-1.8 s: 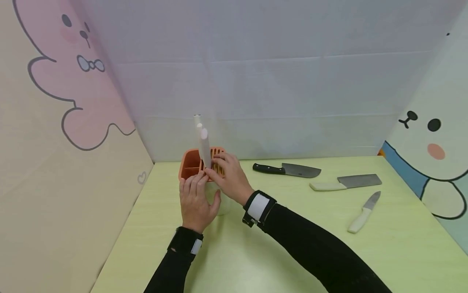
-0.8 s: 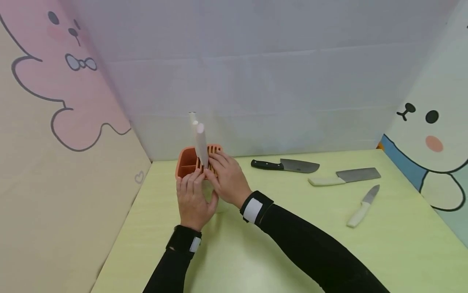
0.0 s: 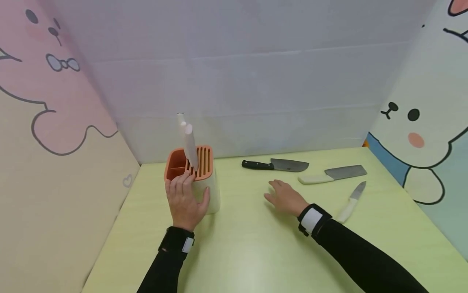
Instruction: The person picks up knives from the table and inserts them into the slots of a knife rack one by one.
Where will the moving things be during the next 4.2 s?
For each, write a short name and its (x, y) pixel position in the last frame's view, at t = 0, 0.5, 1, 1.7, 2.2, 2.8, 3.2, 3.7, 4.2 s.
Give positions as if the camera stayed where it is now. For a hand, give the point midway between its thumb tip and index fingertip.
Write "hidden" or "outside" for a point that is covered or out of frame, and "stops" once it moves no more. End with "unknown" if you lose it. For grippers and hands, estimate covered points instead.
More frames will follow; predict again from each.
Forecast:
black-handled knife: (276, 165) (276, 165) (274, 165) (265, 172) (259, 183) (258, 195) (257, 200) stops
right hand: (266, 188) (271, 171) (265, 171) (259, 178) (256, 189) (256, 202) (256, 208) (258, 203) (258, 201)

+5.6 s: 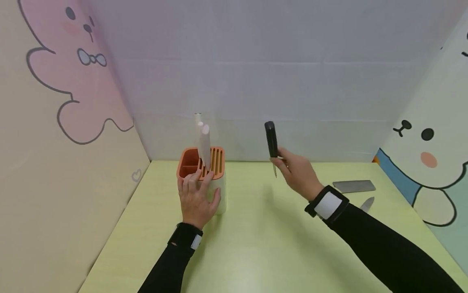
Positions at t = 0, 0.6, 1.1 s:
black-handled knife: (273, 153) (260, 117) (240, 114)
right hand: (270, 158) (258, 117) (236, 114)

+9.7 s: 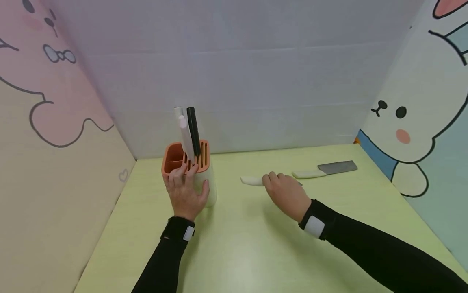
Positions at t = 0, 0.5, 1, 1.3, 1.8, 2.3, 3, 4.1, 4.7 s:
small white-handled paring knife: (271, 181) (239, 145) (223, 123) (214, 129) (205, 140) (202, 144) stops
right hand: (270, 184) (237, 151) (217, 126) (209, 132) (201, 144) (199, 149) (199, 150) (292, 162) (325, 176)

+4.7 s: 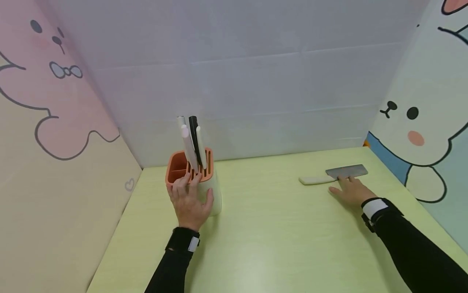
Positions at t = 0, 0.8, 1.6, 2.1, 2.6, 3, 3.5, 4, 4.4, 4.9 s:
white-handled cleaver: (333, 175) (318, 181) (290, 195) (289, 194) (289, 194) (287, 196) (284, 197) (283, 190) (271, 166) (251, 123)
right hand: (334, 181) (318, 191) (290, 206) (289, 205) (286, 205) (284, 202) (284, 200) (279, 192) (266, 165) (250, 125)

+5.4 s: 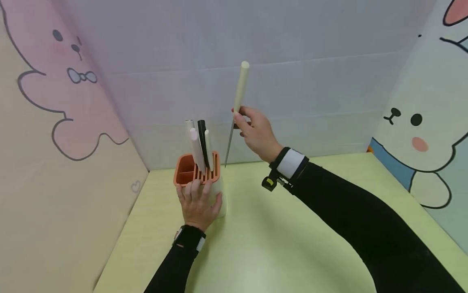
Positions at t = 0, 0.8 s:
white-handled cleaver: (236, 115) (222, 117)
right hand: (232, 113) (218, 117)

